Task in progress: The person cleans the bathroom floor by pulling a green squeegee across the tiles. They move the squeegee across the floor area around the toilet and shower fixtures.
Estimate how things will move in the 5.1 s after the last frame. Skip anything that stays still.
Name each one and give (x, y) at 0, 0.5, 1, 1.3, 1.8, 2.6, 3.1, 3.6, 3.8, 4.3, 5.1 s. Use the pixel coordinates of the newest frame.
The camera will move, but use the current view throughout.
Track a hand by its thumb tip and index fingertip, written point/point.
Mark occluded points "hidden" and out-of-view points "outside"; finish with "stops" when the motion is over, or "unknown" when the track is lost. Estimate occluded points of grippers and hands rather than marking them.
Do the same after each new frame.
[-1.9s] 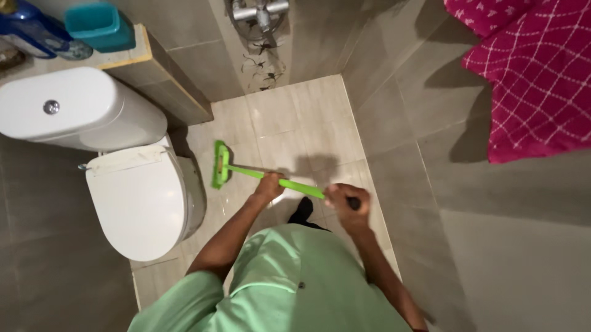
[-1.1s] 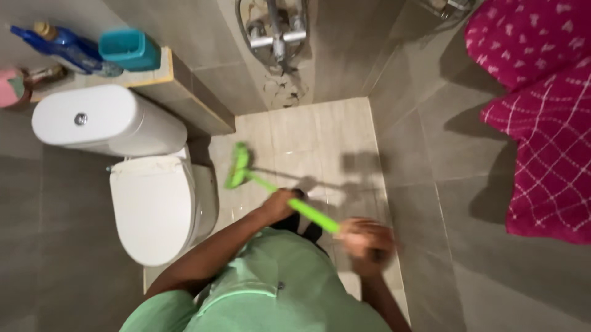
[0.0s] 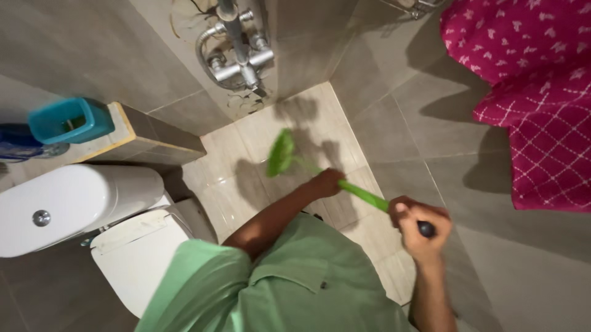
green long-handled squeegee brush: (348, 186) (316, 186) (364, 193) (363, 202) (371, 214) (410, 258) outside (430, 308) outside outside (372, 328)
left hand: (342, 187)/(342, 185) (310, 187)/(311, 185) (347, 192)/(356, 188) (351, 199)/(357, 195) (349, 207)/(347, 206) (372, 242)/(373, 242) (431, 310)/(430, 307) (389, 279)/(388, 276) (402, 308)/(401, 306) (353, 325)/(355, 323) (346, 286)/(344, 284)
right hand: (398, 203)/(407, 227) (380, 211)/(385, 234) (432, 268)/(422, 291) (410, 248)/(399, 266) (427, 283)/(417, 303) outside outside outside outside outside outside

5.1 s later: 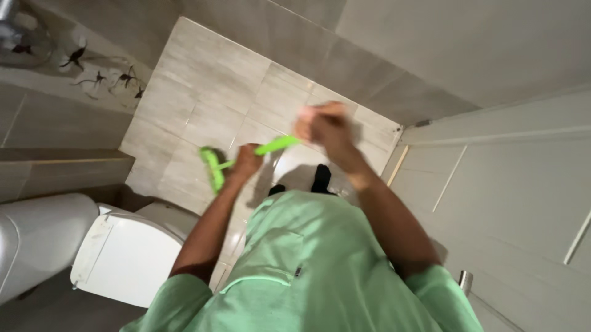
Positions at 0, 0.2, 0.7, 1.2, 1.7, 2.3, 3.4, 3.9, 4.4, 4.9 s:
green long-handled squeegee brush: (264, 149) (270, 140) (355, 119) (333, 107) (370, 26) (388, 49) (412, 69) (360, 65) (376, 71) (381, 63)
left hand: (264, 149)/(264, 150) (267, 140)/(264, 140) (333, 128)/(338, 126) (323, 117)/(321, 116) (346, 66)/(344, 65) (368, 86)/(368, 88) (381, 104)/(379, 103) (348, 81)/(348, 77) (353, 93)/(352, 95) (363, 81)/(367, 76)
right hand: (307, 114)/(315, 140) (295, 102)/(305, 127) (467, 110)/(478, 130) (381, 90)/(387, 95) outside outside outside (417, 55)/(415, 65) (467, 50)/(478, 69) (441, 39)/(440, 49)

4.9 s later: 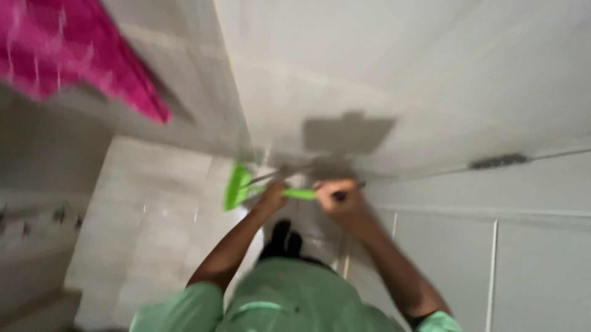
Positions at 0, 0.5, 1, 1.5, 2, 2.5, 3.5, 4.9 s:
green long-handled squeegee brush: (291, 193) (315, 231) (173, 194) (147, 158) (111, 161) (130, 179) (266, 195) (236, 288)
left hand: (288, 194)/(290, 189) (305, 224)/(308, 215) (183, 193)/(181, 188) (185, 171)/(190, 166) (143, 169)/(146, 162) (162, 193)/(169, 188) (262, 201)/(262, 195) (249, 270)/(252, 259)
right hand: (321, 193)/(324, 200) (402, 259)/(411, 275) (206, 218)/(216, 229) (104, 141)/(111, 151) (81, 158)/(90, 160) (92, 188)/(107, 201) (299, 194)/(314, 201) outside

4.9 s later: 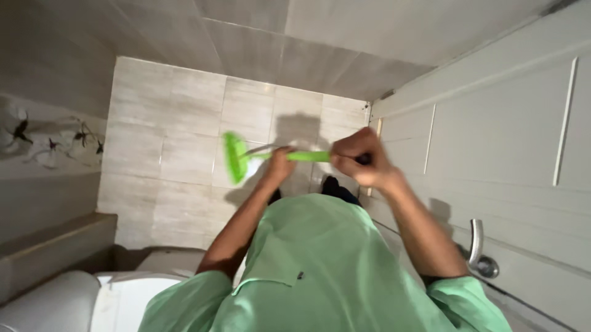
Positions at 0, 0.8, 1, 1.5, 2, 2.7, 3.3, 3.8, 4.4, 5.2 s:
green long-handled squeegee brush: (295, 156) (426, 118) (478, 108) (370, 189) (367, 252) (332, 271) (291, 278) (261, 225) (289, 166) (187, 212)
left hand: (293, 159)/(295, 149) (396, 132)/(400, 120) (446, 122)/(449, 112) (340, 184)/(341, 176) (356, 216)/(354, 218) (324, 225)/(324, 224) (284, 242)/(285, 243) (260, 209)/(259, 206) (292, 154)/(291, 152) (227, 193)/(221, 190)
right hand: (340, 161)/(360, 167) (550, 76)/(532, 93) outside (507, 172)/(501, 185) outside outside (342, 316)/(357, 307) (316, 228)/(336, 226) (351, 179)/(379, 167) (154, 250)/(202, 233)

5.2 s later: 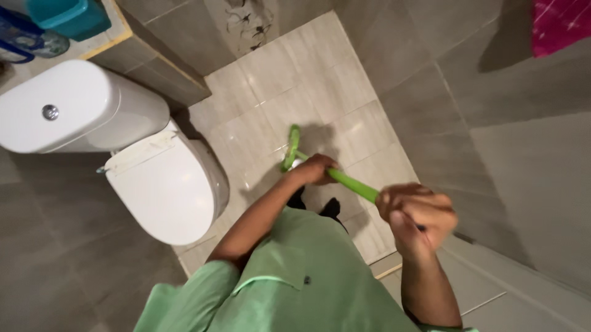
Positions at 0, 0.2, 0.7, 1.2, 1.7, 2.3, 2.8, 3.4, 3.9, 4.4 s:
green long-handled squeegee brush: (336, 175) (304, 162) (329, 168) (292, 180) (310, 189) (418, 231) (490, 297) (451, 293) (327, 318) outside
left hand: (338, 182)/(334, 175) (307, 165)/(306, 157) (335, 162)/(331, 163) (291, 173)/(290, 173) (301, 186)/(303, 186) (391, 216)/(402, 216) (430, 266)/(433, 265) (419, 261)/(425, 264) (319, 278)/(324, 274) (248, 308)/(249, 299)
right hand: (393, 209)/(414, 230) (394, 223)/(404, 239) (353, 213)/(372, 232) (349, 199)/(350, 224) (351, 230)/(349, 238) (507, 285)/(511, 301) outside outside outside outside

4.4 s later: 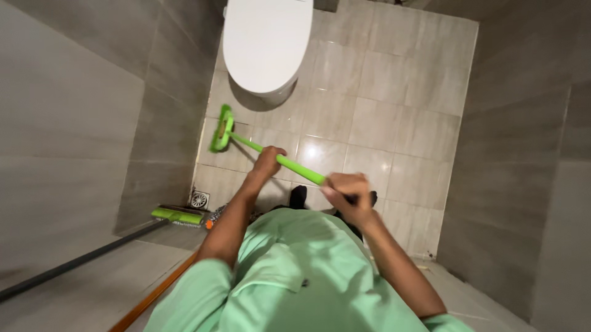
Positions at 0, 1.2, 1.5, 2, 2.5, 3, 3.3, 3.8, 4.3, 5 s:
green long-handled squeegee brush: (285, 161) (308, 155) (257, 163) (302, 158) (341, 156) (353, 154) (411, 154) (485, 139) (508, 134) (525, 58)
left hand: (280, 159)/(287, 152) (312, 158)/(318, 152) (261, 161)/(263, 156) (311, 161)/(305, 164) (340, 164)/(343, 160) (341, 156)/(339, 155) (390, 161)/(384, 163) (440, 148)/(435, 142) (464, 150)/(469, 140) (483, 86)/(480, 86)
right hand: (325, 188)/(345, 199) (355, 170)/(389, 187) (291, 154)/(308, 170) (370, 153)/(379, 182) (392, 159)/(405, 190) (456, 159)/(445, 172) (518, 161)/(528, 187) outside outside outside

